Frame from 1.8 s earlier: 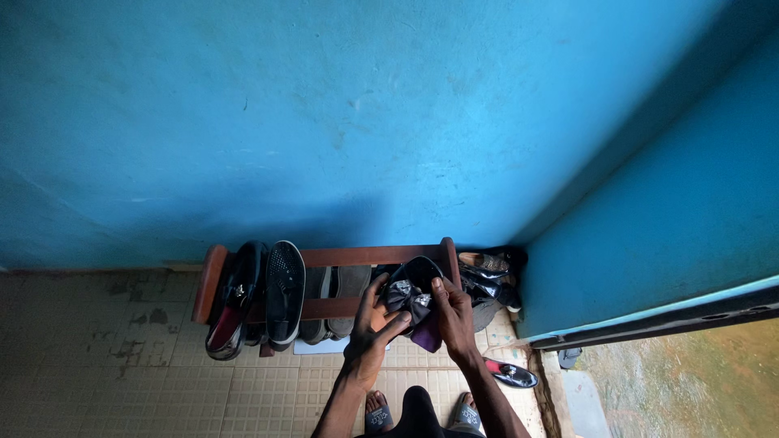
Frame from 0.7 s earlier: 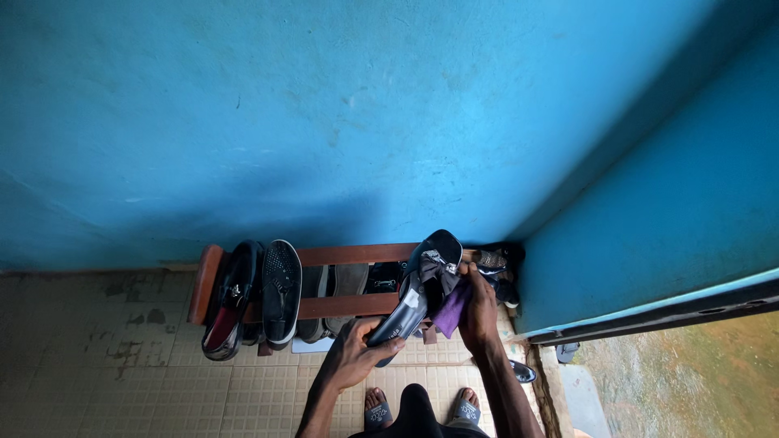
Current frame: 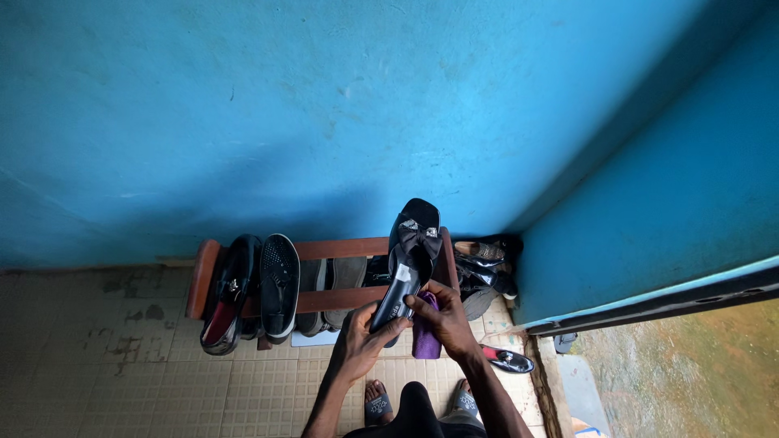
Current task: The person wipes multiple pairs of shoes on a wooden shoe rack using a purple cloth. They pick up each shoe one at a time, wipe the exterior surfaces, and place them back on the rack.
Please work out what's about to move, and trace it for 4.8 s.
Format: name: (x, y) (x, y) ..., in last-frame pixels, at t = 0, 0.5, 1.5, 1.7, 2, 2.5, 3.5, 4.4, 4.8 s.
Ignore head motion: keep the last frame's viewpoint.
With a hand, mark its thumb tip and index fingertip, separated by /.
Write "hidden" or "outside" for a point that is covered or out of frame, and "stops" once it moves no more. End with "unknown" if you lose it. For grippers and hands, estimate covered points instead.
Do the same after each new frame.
purple cloth: (426, 333) (437, 332) (457, 352) (473, 352) (528, 351) (529, 368) (488, 313) (391, 341) (397, 338)
black slide sandal with bow: (409, 268) (424, 269) (411, 281) (436, 269) (505, 287) (509, 323) hidden (478, 327) (478, 327)
black studded slip-on sneaker with white sole: (279, 286) (279, 286) (279, 286) (279, 286) (279, 286) (279, 286) (279, 286) (278, 288) (306, 275)
left hand: (403, 323)/(400, 318) (413, 354)/(392, 306) (408, 314)/(419, 308) (442, 330)/(420, 300) (496, 326)/(484, 306) (500, 321)/(488, 316) (429, 314)/(422, 309) (282, 324)/(284, 329) (313, 326)/(309, 324)
right hand: (410, 304)/(410, 305) (431, 294)/(426, 291) (443, 295)/(429, 307) (448, 313)/(449, 317) (528, 303)/(516, 306) (521, 328)/(516, 341) (478, 276)/(477, 279) (372, 304)/(374, 306) (379, 300)/(378, 298)

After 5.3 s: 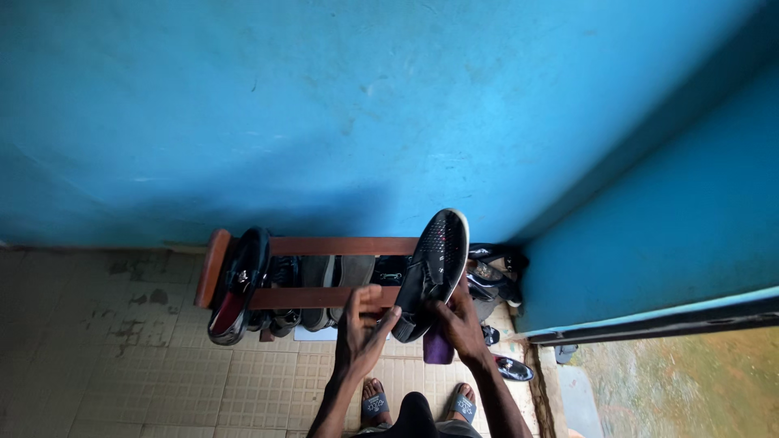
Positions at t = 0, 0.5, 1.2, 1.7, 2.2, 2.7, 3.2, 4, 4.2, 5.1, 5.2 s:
purple cloth: (437, 346) (442, 356) (441, 352) (448, 351) (455, 349) (462, 348) (517, 366) (533, 335) (539, 301) (437, 341) (419, 341)
black studded slip-on sneaker with white sole: (433, 273) (414, 288) (413, 285) (419, 288) (446, 290) (442, 286) (494, 293) (532, 301) (545, 257) (495, 283) (495, 283)
left hand: (399, 310)/(376, 286) (409, 302)/(400, 284) (395, 295)/(393, 290) (398, 296)/(396, 296) (414, 313)/(417, 309) (428, 315)/(431, 331) (481, 319)/(482, 336) (509, 333)/(497, 330) (494, 333)/(482, 331) (369, 313)/(370, 313) (327, 309)/(332, 309)
right hand: (433, 306)/(428, 294) (416, 323)/(411, 304) (410, 304)/(442, 259) (446, 293)/(453, 272) (466, 292)/(457, 281) (474, 282)/(464, 283) (511, 311)/(496, 312) (547, 311)/(538, 309) (554, 275)/(545, 272) (431, 294)/(430, 304) (411, 298)/(410, 304)

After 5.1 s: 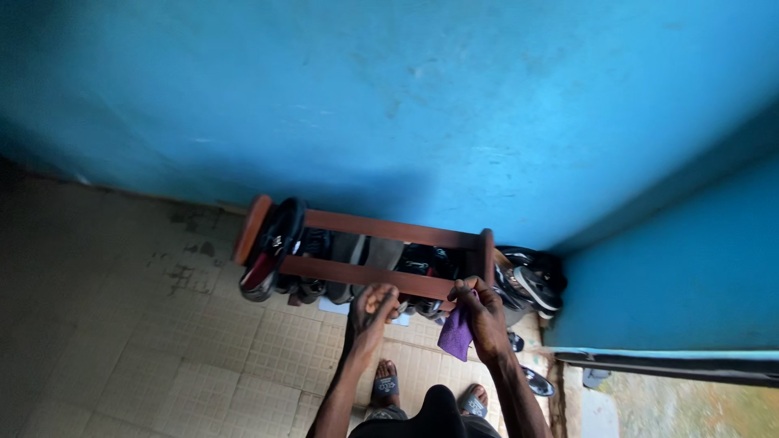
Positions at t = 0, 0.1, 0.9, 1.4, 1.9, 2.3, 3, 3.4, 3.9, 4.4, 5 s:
purple cloth: (456, 331) (439, 327) (400, 336) (420, 337) (427, 350) (427, 346) (440, 348) (448, 335) (466, 374) (535, 364) (554, 320)
glossy black loafer with metal emblem: (273, 248) (273, 248) (294, 254) (442, 272) (429, 276) (420, 279) (408, 283) (414, 295) (443, 282) (559, 310) (570, 283)
left hand: (393, 291)/(394, 292) (353, 281)/(359, 282) (279, 299)/(283, 298) (396, 324)/(388, 300) (407, 289)/(394, 263) (402, 297)/(383, 267) (393, 291)/(388, 267) (396, 293)/(413, 305) (427, 282)/(412, 259) (504, 304)/(498, 297) (482, 312)/(474, 308)
right hand: (458, 284)/(455, 293) (438, 283)/(436, 290) (396, 295)/(395, 296) (425, 293)/(436, 277) (418, 304)/(435, 278) (420, 296)/(442, 269) (414, 311)/(432, 273) (457, 277)/(441, 272) (450, 326)/(461, 296) (559, 327)/(554, 320) (583, 288)/(571, 293)

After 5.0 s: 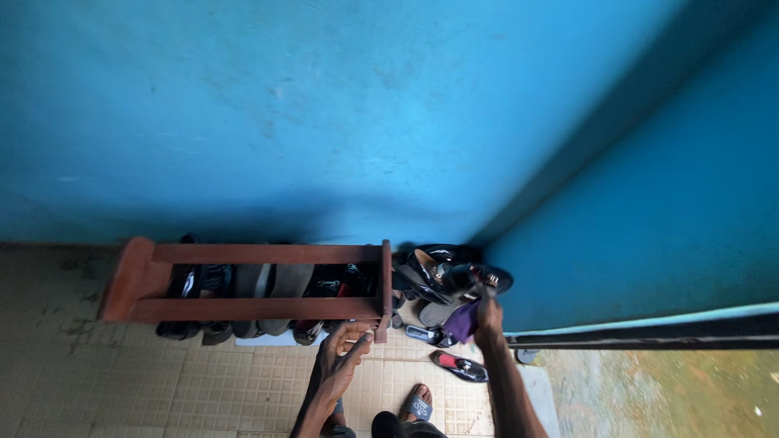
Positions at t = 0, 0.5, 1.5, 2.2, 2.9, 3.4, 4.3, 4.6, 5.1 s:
purple cloth: (460, 321) (381, 344) (345, 388) (342, 405) (302, 395) (338, 391) (388, 386) (431, 374) (449, 324)
glossy black loafer with metal emblem: (477, 280) (455, 263) stops
black horsebit loafer with red lining: (354, 283) (354, 283) (338, 310) (308, 375) (271, 306) (283, 314) (384, 292) (445, 319) (457, 291)
left hand: (371, 335)/(368, 330) (330, 343)/(329, 338) (293, 353)/(294, 351) (281, 344)/(297, 375) (276, 330)/(251, 295) (283, 341)/(263, 300) (338, 330)/(338, 316) (364, 321)/(367, 330) (366, 328)/(362, 326)
right hand: (482, 286)/(473, 292) (382, 300)/(383, 308) (326, 351)/(335, 333) (307, 369)/(318, 350) (261, 353)/(285, 329) (289, 320)/(307, 314) (396, 336)/(398, 314) (445, 339)/(445, 338) (471, 293)/(459, 292)

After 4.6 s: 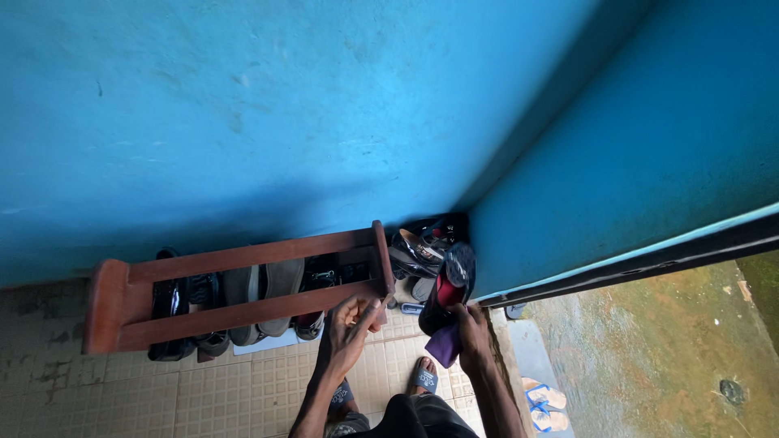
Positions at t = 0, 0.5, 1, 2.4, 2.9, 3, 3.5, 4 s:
purple cloth: (444, 343) (452, 293) (436, 303) (342, 380) (338, 377) (339, 370) (338, 376) (329, 373)
black horsebit loafer with red lining: (449, 288) (455, 260) (446, 234) hidden hidden hidden hidden hidden
black horsebit loafer with red lining: (318, 288) (318, 288) (318, 288) (305, 350) (262, 363) (261, 345) (306, 311) (298, 318)
left hand: (375, 304)/(378, 313) (377, 311)/(371, 311) (356, 324)/(350, 323) (305, 366)/(293, 353) (234, 378)/(243, 379) (252, 384)/(263, 374) (288, 340)/(272, 324) (285, 332)/(255, 301)
right hand: (453, 307)/(451, 306) (468, 259)/(455, 261) (439, 266)/(436, 265) (318, 343)/(323, 337) (314, 315)/(317, 309) (321, 308)/(313, 306) (331, 319)/(324, 292) (307, 333)/(329, 281)

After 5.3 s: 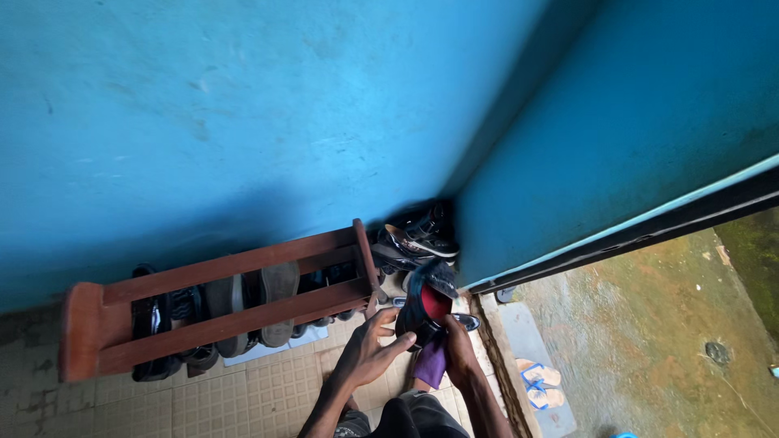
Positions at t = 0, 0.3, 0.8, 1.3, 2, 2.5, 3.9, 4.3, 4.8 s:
purple cloth: (430, 361) (443, 343) (423, 271) (385, 329) (325, 405) (324, 413) (354, 395) (338, 405) (348, 376)
black horsebit loafer with red lining: (426, 304) (444, 300) (417, 221) (406, 224) hidden hidden hidden hidden hidden
black patent shoe with grey sole: (279, 301) (279, 301) (279, 301) (279, 301) (266, 307) (274, 307) (304, 377) (287, 355) (315, 315)
left hand: (416, 336)/(397, 309) (414, 335)/(399, 322) (389, 340)/(375, 334) (315, 336)/(310, 334) (269, 337)/(253, 342) (282, 335)/(267, 337) (295, 420)/(298, 393) (299, 387)/(240, 324) (285, 340)/(269, 303)
right hand: (443, 316)/(431, 317) (450, 304)/(440, 307) (428, 233)/(423, 236) (377, 286)/(375, 295) (302, 366)/(306, 364) (300, 374)/(304, 372) (335, 364)/(323, 349) (305, 364)/(301, 305) (333, 316)/(349, 275)

